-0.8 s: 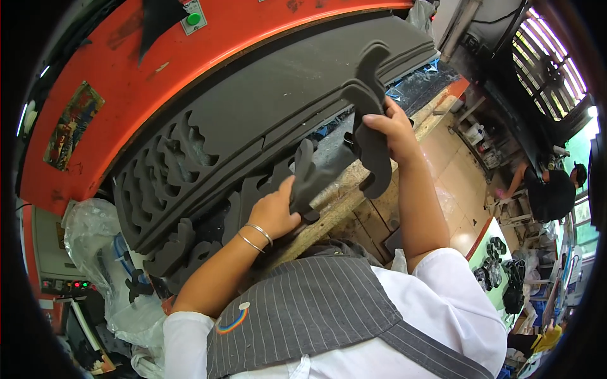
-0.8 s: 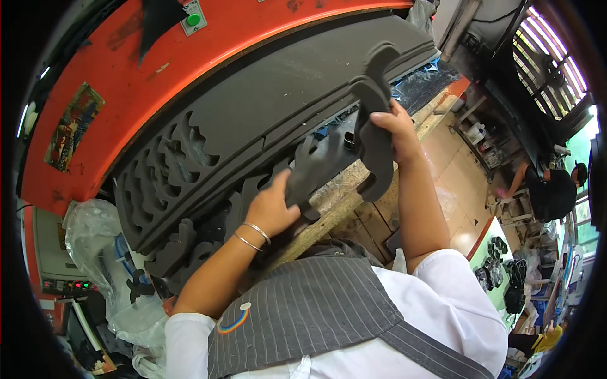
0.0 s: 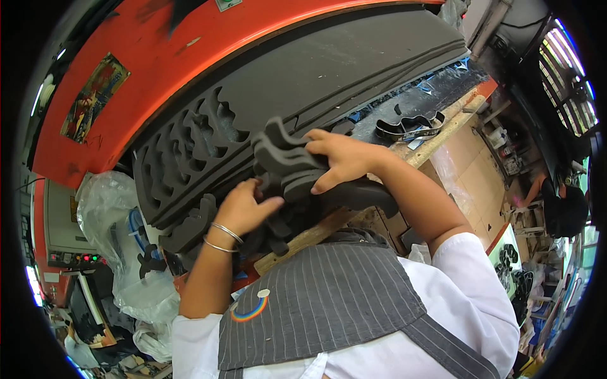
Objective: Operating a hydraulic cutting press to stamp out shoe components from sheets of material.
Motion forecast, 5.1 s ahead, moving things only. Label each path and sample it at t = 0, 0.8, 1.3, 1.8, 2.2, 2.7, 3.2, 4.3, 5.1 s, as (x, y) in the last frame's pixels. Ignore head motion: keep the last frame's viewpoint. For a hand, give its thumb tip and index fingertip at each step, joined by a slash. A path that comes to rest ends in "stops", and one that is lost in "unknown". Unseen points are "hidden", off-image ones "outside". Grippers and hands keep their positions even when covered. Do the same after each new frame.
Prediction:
bunch of curved gray foam cutouts: (302, 169) (341, 145) stops
curved gray foam cutout: (274, 213) (277, 221) (275, 221) (273, 221) (258, 246) stops
wavy gray foam cutout: hidden (254, 173) (221, 172) (188, 211) (176, 215) (104, 254) (238, 269) (228, 251) (228, 251)
wavy gray foam cutout: hidden hidden (177, 241) (177, 241) (177, 241) (176, 246) (160, 247) (213, 169) (328, 159)
left hand: (278, 203)/(258, 184) (245, 204)/(240, 190) (236, 204)/(239, 195) (186, 237)/(173, 227) (188, 233)/(170, 218) (141, 251)/(130, 244) (214, 277)/(209, 259) (182, 230)/(149, 214) (245, 275)/(203, 248)
right hand: (319, 186)/(308, 153) (309, 205)/(278, 192) (284, 217)/(249, 208) (302, 219)/(271, 205) (268, 216)/(234, 196) (214, 231)/(186, 230) (190, 223)/(168, 219) (240, 167)/(201, 151) (354, 240)/(350, 182)

